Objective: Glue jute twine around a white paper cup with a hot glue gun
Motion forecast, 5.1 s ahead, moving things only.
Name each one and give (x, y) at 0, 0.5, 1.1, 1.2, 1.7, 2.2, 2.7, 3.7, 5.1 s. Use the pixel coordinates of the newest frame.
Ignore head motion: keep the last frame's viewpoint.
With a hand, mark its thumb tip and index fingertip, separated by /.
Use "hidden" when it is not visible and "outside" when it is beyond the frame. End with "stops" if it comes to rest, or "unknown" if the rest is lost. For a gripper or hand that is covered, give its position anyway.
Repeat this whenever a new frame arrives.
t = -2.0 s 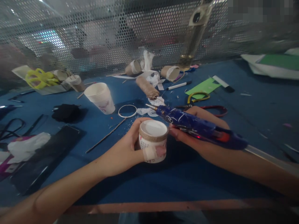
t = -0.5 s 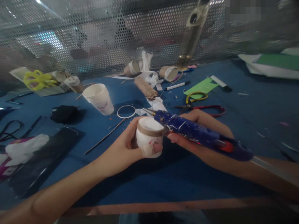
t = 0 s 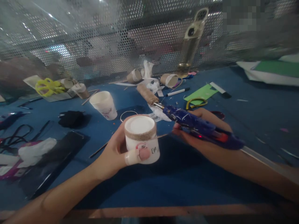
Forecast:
white paper cup wrapped with twine: (142, 139) (136, 142) (136, 134) (135, 135) (138, 135) (138, 135) (138, 134) (136, 134) (137, 137)
blue hot glue gun: (201, 136) (207, 131) (219, 148) (215, 149) (212, 155) (212, 158) (212, 157) (210, 153) (211, 153)
left hand: (145, 151)/(146, 121) (135, 153)/(143, 122) (138, 141)/(141, 120) (138, 142)/(140, 120) (144, 147)/(142, 120) (150, 146)/(143, 119) (148, 144)/(142, 118) (144, 145)/(142, 119) (142, 146)/(143, 121)

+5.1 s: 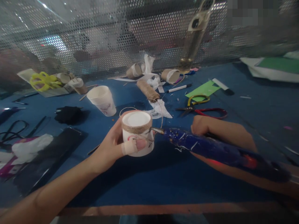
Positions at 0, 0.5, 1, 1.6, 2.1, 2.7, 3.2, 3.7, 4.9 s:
white paper cup wrapped with twine: (138, 133) (138, 134) (138, 135) (139, 134) (139, 134) (142, 137) (151, 139) (151, 138) (149, 136)
blue hot glue gun: (217, 151) (218, 150) (219, 149) (218, 152) (218, 152) (222, 134) (210, 150) (212, 155) (214, 145)
left hand: (143, 143)/(143, 116) (141, 142)/(145, 115) (141, 141)/(144, 113) (142, 140)/(145, 114) (143, 139)/(146, 111) (144, 141)/(147, 115) (167, 150)/(156, 119) (166, 151)/(156, 120) (164, 145)/(153, 121)
right hand: (190, 144)/(206, 146) (192, 143)/(203, 147) (193, 141)/(203, 147) (192, 145)/(201, 148) (192, 151)/(206, 149) (189, 129)/(203, 137) (169, 146)/(182, 142) (173, 147)/(181, 145) (172, 140)/(175, 135)

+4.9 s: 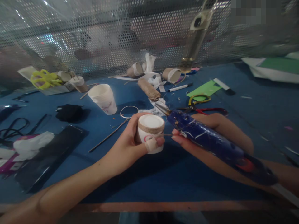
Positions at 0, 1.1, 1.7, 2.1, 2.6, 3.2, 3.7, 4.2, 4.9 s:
white paper cup wrapped with twine: (151, 134) (152, 135) (152, 136) (152, 136) (154, 137) (155, 139) (154, 140) stops
blue hot glue gun: (216, 143) (212, 124) (204, 118) (203, 116) (200, 117) (202, 119) (205, 119) (213, 121) (222, 128)
left hand: (166, 143)/(155, 119) (167, 144)/(156, 119) (166, 144)/(155, 121) (167, 148)/(153, 121) (168, 150)/(156, 121) (169, 152)/(159, 123) (166, 147)/(159, 125) (166, 140)/(160, 124) (166, 138)/(159, 125)
right hand: (173, 138)/(177, 133) (173, 129)/(181, 129) (170, 129)/(179, 136) (170, 131)/(180, 135) (170, 133)/(177, 135) (170, 133)/(180, 136) (169, 131)/(182, 137) (173, 130)/(177, 128) (177, 132)/(186, 129)

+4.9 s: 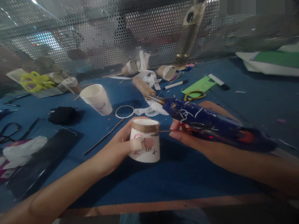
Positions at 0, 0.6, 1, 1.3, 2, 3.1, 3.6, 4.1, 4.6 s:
white paper cup wrapped with twine: (145, 141) (144, 140) (144, 141) (145, 141) (143, 141) (143, 140) (144, 141) (147, 143) (149, 145)
blue hot glue gun: (213, 124) (216, 129) (220, 133) (219, 131) (215, 129) hidden (202, 118) (200, 119) (201, 121)
left hand: (157, 138)/(152, 124) (155, 138)/(153, 124) (152, 138)/(153, 126) (153, 139)/(153, 126) (154, 139)/(152, 126) (153, 138)/(151, 124) (156, 141)/(151, 123) (156, 145)/(154, 126) (157, 150)/(156, 128)
right hand: (169, 131)/(177, 127) (172, 131)/(176, 130) (175, 130)/(172, 132) unknown

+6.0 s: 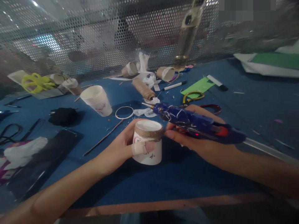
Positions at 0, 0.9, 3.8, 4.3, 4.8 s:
white paper cup wrapped with twine: (148, 142) (149, 141) (117, 130) (124, 134) (129, 135)
blue hot glue gun: (196, 124) (195, 126) hidden (235, 151) (219, 150)
spool of jute twine: (143, 89) (143, 89) hidden (166, 89) (166, 89)
left hand: (154, 142)/(153, 126) (156, 141)/(156, 126) (109, 129)/(128, 109) (116, 135)/(131, 111) (121, 139)/(135, 113)

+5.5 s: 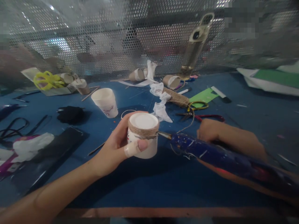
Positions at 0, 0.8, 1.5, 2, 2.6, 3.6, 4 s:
blue hot glue gun: (227, 160) (224, 160) (226, 164) (226, 166) (225, 166) (226, 164) (222, 158)
left hand: (144, 141)/(147, 116) (150, 141)/(145, 115) (151, 141)/(146, 115) (149, 143)/(149, 116) (146, 144)/(150, 118) (146, 146)/(151, 121) (144, 142)/(150, 120)
right hand: (199, 134)/(207, 154) (197, 142)/(207, 151) (203, 141)/(207, 153) (202, 141)/(209, 155) (200, 140)/(211, 157) (199, 142)/(211, 155) (195, 146)/(208, 151)

